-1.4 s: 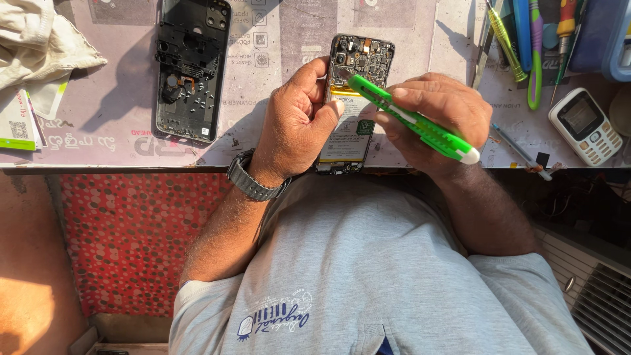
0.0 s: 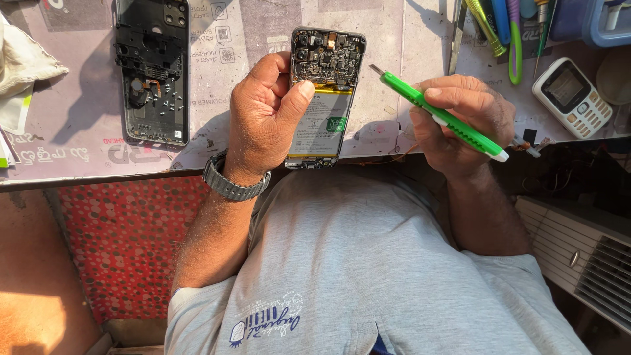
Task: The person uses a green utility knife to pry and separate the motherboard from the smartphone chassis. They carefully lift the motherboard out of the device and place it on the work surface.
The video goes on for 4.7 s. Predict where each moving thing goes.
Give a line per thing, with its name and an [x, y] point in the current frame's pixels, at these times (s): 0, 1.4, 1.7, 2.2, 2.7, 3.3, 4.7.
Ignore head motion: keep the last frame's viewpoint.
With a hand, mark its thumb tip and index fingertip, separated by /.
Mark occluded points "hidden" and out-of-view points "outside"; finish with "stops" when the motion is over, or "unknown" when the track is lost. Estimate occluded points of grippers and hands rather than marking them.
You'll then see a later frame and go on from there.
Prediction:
green utility knife: [441, 114] [466, 82] [464, 102] [451, 125] [450, 130] [453, 128] [447, 132]
smartphone chassis with battery: [322, 99] [322, 102] [320, 98] [312, 98] [305, 98] [307, 93] [308, 86]
phone motherboard: [326, 57] [327, 57] [326, 52] [314, 58] [309, 58] hidden hidden
left hand: [308, 85]/[310, 64] [306, 82]/[309, 58] [304, 79]/[306, 54] [294, 77]/[291, 39] [280, 68]/[289, 52] [283, 67]/[289, 64] [285, 61]/[287, 72]
right hand: [412, 103]/[433, 94] [444, 85]/[462, 66] [437, 98]/[455, 83] [418, 121]/[429, 105] [416, 129]/[433, 110] [416, 125]/[427, 108] [417, 128]/[439, 95]

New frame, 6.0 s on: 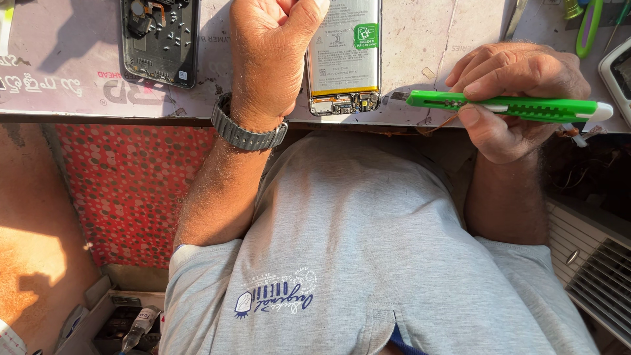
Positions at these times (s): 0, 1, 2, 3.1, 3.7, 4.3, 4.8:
green utility knife: [503, 105] [503, 104] [441, 102] [408, 99] [404, 87] [409, 102] [407, 100]
smartphone chassis with battery: [343, 30] [343, 30] [321, 94] [311, 111] [316, 112] [332, 114] [327, 114]
phone motherboard: hidden hidden [332, 19] [315, 53] [323, 63] [338, 70] [332, 67]
left hand: outside/[322, 15] outside/[321, 16] [312, 76]/[310, 10] [310, 104]/[292, 34] [321, 115]/[295, 36] [332, 118]/[304, 36] [329, 114]/[297, 34]
right hand: [464, 102]/[529, 52] [463, 100]/[502, 56] [386, 134]/[407, 78] [346, 141]/[373, 75] [351, 137]/[378, 68] [352, 124]/[375, 72] [354, 122]/[373, 70]

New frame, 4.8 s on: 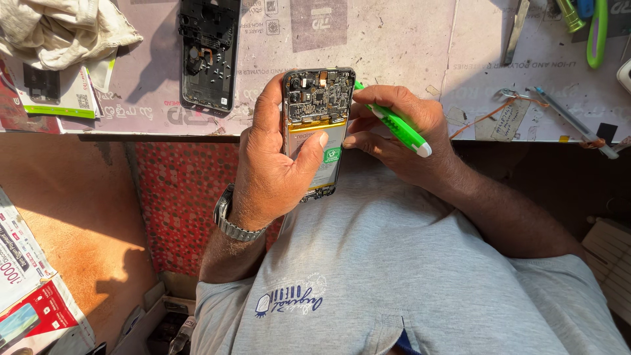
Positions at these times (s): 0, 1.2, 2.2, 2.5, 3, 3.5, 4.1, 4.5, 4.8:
green utility knife: [392, 119] [403, 107] [413, 100] [422, 98] [417, 101] [419, 92] [425, 81] [415, 94] [416, 88]
smartphone chassis with battery: [317, 134] [306, 128] [310, 111] [311, 114] [311, 112] [311, 113] [314, 111] [314, 117] [318, 116]
phone motherboard: [318, 96] [308, 85] [311, 67] [312, 68] [312, 70] [310, 70] [312, 67] [309, 77] [315, 77]
left hand: [321, 134]/[287, 73] [310, 125]/[288, 64] [313, 109]/[292, 48] [314, 110]/[294, 47] [308, 97]/[295, 49] [300, 90]/[296, 48] [304, 90]/[298, 47] [313, 79]/[307, 72] [323, 77]/[313, 68]
right hand: [348, 140]/[358, 96] [383, 129]/[383, 90] [420, 111]/[407, 79] [436, 107]/[417, 76] [422, 112]/[413, 80] [428, 99]/[414, 73] [441, 86]/[417, 62] [426, 100]/[408, 75] [431, 91]/[406, 69]

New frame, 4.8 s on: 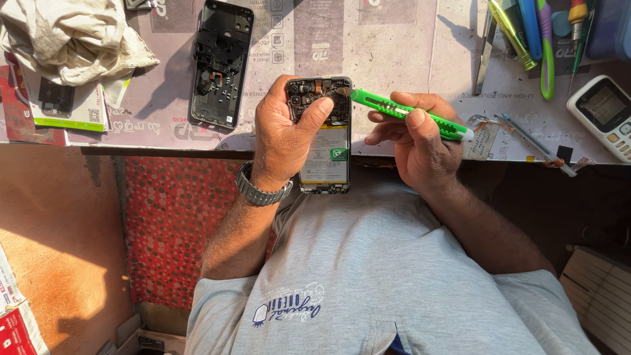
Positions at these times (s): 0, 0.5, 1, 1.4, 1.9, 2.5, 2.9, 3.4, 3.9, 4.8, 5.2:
green utility knife: [407, 113] [414, 115] [413, 113] [414, 108] [444, 96] [401, 70] [419, 34] [489, 51] [490, 76] [467, 66] [461, 62]
smartphone chassis with battery: [321, 134] [318, 133] [321, 131] [323, 136] [323, 138] [324, 138] [342, 103] [328, 106] [323, 105] [339, 115] [342, 116]
phone motherboard: [320, 101] [315, 97] [318, 96] [321, 100] [321, 102] [322, 95] [344, 53] [332, 58] [332, 60] [357, 81] [359, 82]
left hand: [328, 100]/[318, 93] [315, 100]/[309, 82] [318, 103]/[310, 73] [322, 108]/[314, 71] [325, 110]/[316, 73] [326, 99]/[319, 68] [345, 81]/[345, 43] [338, 79]/[333, 38] [342, 79]/[338, 46] [365, 107]/[353, 47] [365, 108]/[354, 52]
right hand: [420, 116]/[399, 98] [427, 121]/[410, 99] [424, 120]/[407, 99] [430, 106]/[405, 103] [462, 105]/[441, 84] [361, 107]/[383, 55] [375, 67]/[395, 24] [469, 80]/[477, 23] [460, 90]/[476, 61] [430, 88]/[434, 61] [420, 87]/[426, 68]

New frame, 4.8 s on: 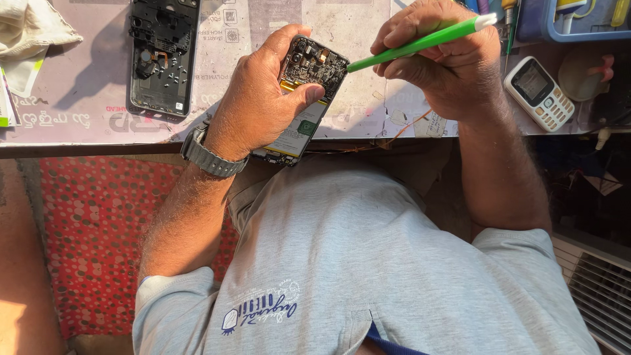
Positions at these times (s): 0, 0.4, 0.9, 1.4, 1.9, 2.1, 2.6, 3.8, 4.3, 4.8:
green utility knife: [422, 43] [416, 39] [364, 36] [373, 40] [404, 48] [390, 57] [429, 19] [391, 65] [384, 63] [356, 89]
phone motherboard: [315, 65] [318, 66] [319, 71] [322, 64] [315, 54] [313, 61] [316, 51] [317, 55] stops
left hand: [325, 92]/[310, 30] [325, 93]/[310, 35] [325, 95]/[314, 39] [328, 89]/[318, 36] [333, 93]/[307, 27] [332, 93]/[302, 24] [334, 89]/[301, 7] [334, 86]/[303, 23] stops
right hand: [389, 67]/[391, 40] [380, 65]/[384, 46] [368, 42]/[365, 42] [364, 55]/[362, 49] [367, 77]/[376, 55] [362, 80]/[368, 60] [399, 35]/[413, 6] [370, 71]/[383, 53] [362, 68]/[375, 49] [336, 88]/[345, 79]

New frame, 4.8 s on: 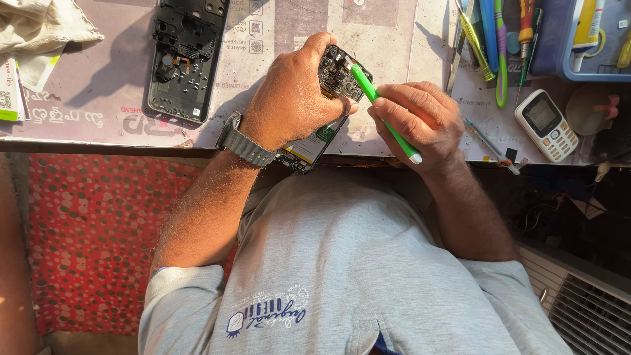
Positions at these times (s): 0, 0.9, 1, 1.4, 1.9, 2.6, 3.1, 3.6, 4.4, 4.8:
green utility knife: [385, 112] [427, 57] [428, 54] [400, 92] [429, 51] [428, 48] [448, 45] [438, 87] [442, 46] [442, 46]
smartphone chassis with battery: [321, 109] [321, 109] [321, 109] [323, 108] [323, 109] [330, 106] [332, 106] [332, 106] [334, 102] [336, 95]
phone motherboard: [343, 76] [345, 74] [345, 74] [345, 72] [346, 75] [353, 72] [355, 72] [354, 73] [354, 71] [363, 64]
left hand: [354, 106]/[333, 44] [354, 109]/[337, 49] [353, 107]/[336, 48] [366, 111]/[336, 52] [354, 110]/[340, 49] [342, 77]/[349, 37] [336, 72]/[345, 41] [336, 69]/[343, 43] [335, 81]/[347, 25] [324, 90]/[344, 30]
right hand: [363, 108]/[376, 102] [415, 63]/[420, 49] [414, 63]/[420, 46] [379, 84]/[397, 83] [416, 55]/[422, 48] [422, 49]/[422, 47] [455, 46]/[447, 43] [432, 82]/[428, 77] [372, 80]/[375, 64] [378, 88]/[388, 71]

